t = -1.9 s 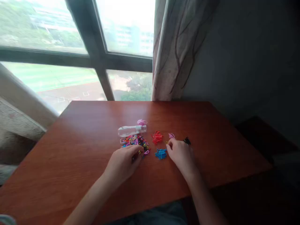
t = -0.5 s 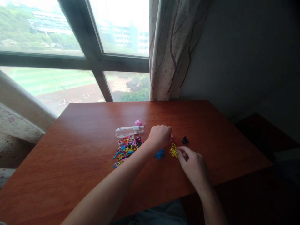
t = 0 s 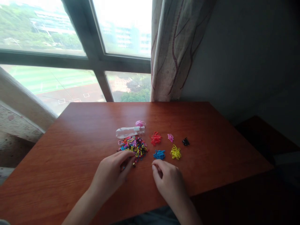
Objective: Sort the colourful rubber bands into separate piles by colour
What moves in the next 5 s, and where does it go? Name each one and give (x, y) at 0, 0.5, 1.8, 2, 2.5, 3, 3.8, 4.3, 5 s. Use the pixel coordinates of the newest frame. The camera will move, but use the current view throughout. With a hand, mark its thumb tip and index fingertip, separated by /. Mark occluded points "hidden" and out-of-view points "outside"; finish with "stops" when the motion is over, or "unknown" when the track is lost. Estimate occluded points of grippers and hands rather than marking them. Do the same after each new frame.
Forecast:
blue rubber band: hidden (125, 174) (157, 158) hidden hidden hidden hidden hidden hidden
black rubber band: hidden hidden hidden hidden (133, 166) (133, 165) (165, 157) (187, 143) hidden
left hand: (132, 159)/(134, 158) (120, 175)/(123, 173) (120, 174)/(123, 172) (119, 173)/(123, 169) (121, 173)/(124, 169) stops
right hand: (156, 166)/(152, 170) (129, 183)/(128, 183) (160, 162)/(157, 163) (153, 165)/(150, 167) (138, 169)/(135, 170) (136, 167)/(134, 169) (168, 160)/(166, 160) (190, 145)/(190, 145) (150, 169)/(146, 170)

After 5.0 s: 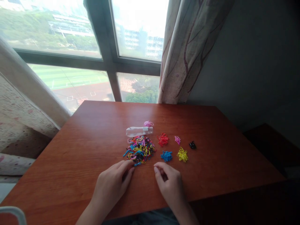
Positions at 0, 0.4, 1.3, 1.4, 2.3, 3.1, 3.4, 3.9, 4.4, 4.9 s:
blue rubber band: (137, 164) (138, 165) (171, 153) (170, 153) hidden hidden hidden hidden hidden hidden
yellow rubber band: hidden hidden hidden hidden (144, 162) (143, 165) (171, 159) (186, 153) (182, 152) hidden
left hand: (132, 169)/(133, 166) (133, 168)/(134, 167) (164, 157)/(163, 159) (164, 157)/(164, 158) (133, 171)/(135, 170) (133, 170)/(135, 171) (134, 170)/(135, 172) (134, 170)/(135, 172) (133, 169)/(135, 170) (132, 168)/(134, 167)
right hand: (158, 168)/(153, 168) (153, 173)/(148, 173) (150, 180)/(148, 184) (151, 179)/(148, 184) (150, 168)/(147, 165) (148, 168)/(146, 172) (174, 163)/(173, 165) (188, 154)/(188, 158) (185, 154)/(184, 156) (152, 170)/(149, 173)

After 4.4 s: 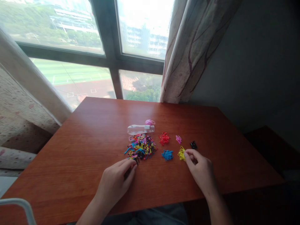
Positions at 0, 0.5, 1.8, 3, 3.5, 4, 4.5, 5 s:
black rubber band: hidden (137, 161) (135, 161) (194, 147) hidden hidden hidden hidden
left hand: (134, 167)/(136, 168) (133, 165)/(135, 164) (132, 165)/(134, 162) (132, 165)/(134, 163) (129, 163)/(131, 161) (129, 160)/(132, 157) (132, 159)/(133, 158) (131, 161)/(132, 160)
right hand: (186, 153)/(184, 156) (153, 168)/(150, 171) (139, 165)/(136, 166) (198, 148)/(196, 149) (189, 152)/(188, 152) (163, 166)/(159, 166) stops

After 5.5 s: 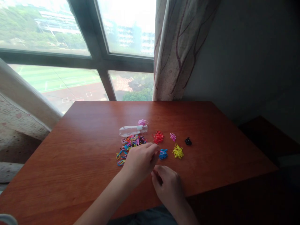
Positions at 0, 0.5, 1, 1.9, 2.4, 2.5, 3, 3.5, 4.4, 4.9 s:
pink rubber band: (159, 149) (176, 135) hidden hidden hidden hidden hidden hidden hidden hidden
blue rubber band: hidden hidden hidden (144, 158) (148, 162) (149, 165) (167, 157) (165, 155) hidden hidden
left hand: (156, 152)/(157, 155) (174, 136)/(173, 136) (158, 137)/(160, 138) (127, 172)/(131, 171) (127, 172)/(131, 172) (127, 172)/(131, 171) (128, 172)/(131, 171) (127, 172)/(131, 171) (126, 168)/(128, 165) (128, 166)/(129, 165)
right hand: (155, 172)/(153, 177) (156, 170)/(151, 172) (155, 171)/(151, 173) (146, 159)/(146, 160) (151, 166)/(148, 168) (153, 169)/(150, 171) (171, 161)/(170, 162) (168, 159)/(166, 158) (154, 168)/(150, 169) (154, 168)/(150, 169)

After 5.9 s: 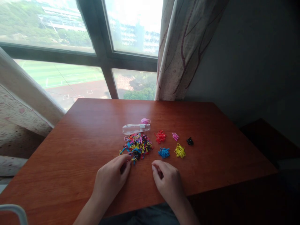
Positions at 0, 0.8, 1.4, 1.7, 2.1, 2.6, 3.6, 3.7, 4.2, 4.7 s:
black rubber band: hidden (141, 164) (160, 155) (193, 142) (192, 144) hidden hidden hidden hidden hidden
yellow rubber band: (134, 159) (139, 164) (139, 165) (139, 165) (140, 165) (150, 164) hidden hidden hidden hidden
left hand: (129, 162)/(130, 161) (133, 167)/(136, 166) (133, 167)/(136, 168) (133, 167)/(136, 168) (133, 168)/(136, 168) (144, 166)/(145, 168) (153, 158)/(154, 162) (143, 162)/(145, 163) (132, 168)/(133, 167) (132, 168)/(134, 168)
right hand: (156, 167)/(152, 167) (143, 168)/(142, 166) (165, 158)/(162, 158) (196, 143)/(196, 144) (195, 145)/(195, 145) (179, 163)/(175, 161) (174, 167)/(169, 166) (173, 166)/(169, 165) (158, 164)/(154, 164) (151, 157)/(148, 154)

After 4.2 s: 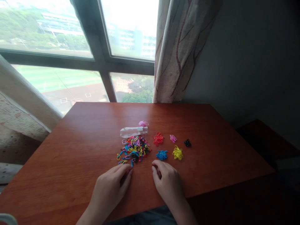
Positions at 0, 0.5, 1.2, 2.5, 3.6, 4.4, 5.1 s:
blue rubber band: (132, 163) (132, 163) (132, 163) (165, 156) hidden hidden hidden
red rubber band: hidden (146, 158) hidden (143, 161) (145, 160) (162, 136) hidden
left hand: (130, 172)/(132, 171) (130, 171)/(132, 171) (128, 169)/(131, 168) (129, 170)/(131, 169) (143, 163)/(144, 164) (159, 135)/(160, 136) (131, 164)/(133, 164)
right hand: (157, 167)/(152, 167) (149, 160)/(146, 157) (140, 169)/(138, 171) (169, 159)/(167, 161) (158, 168)/(155, 170) stops

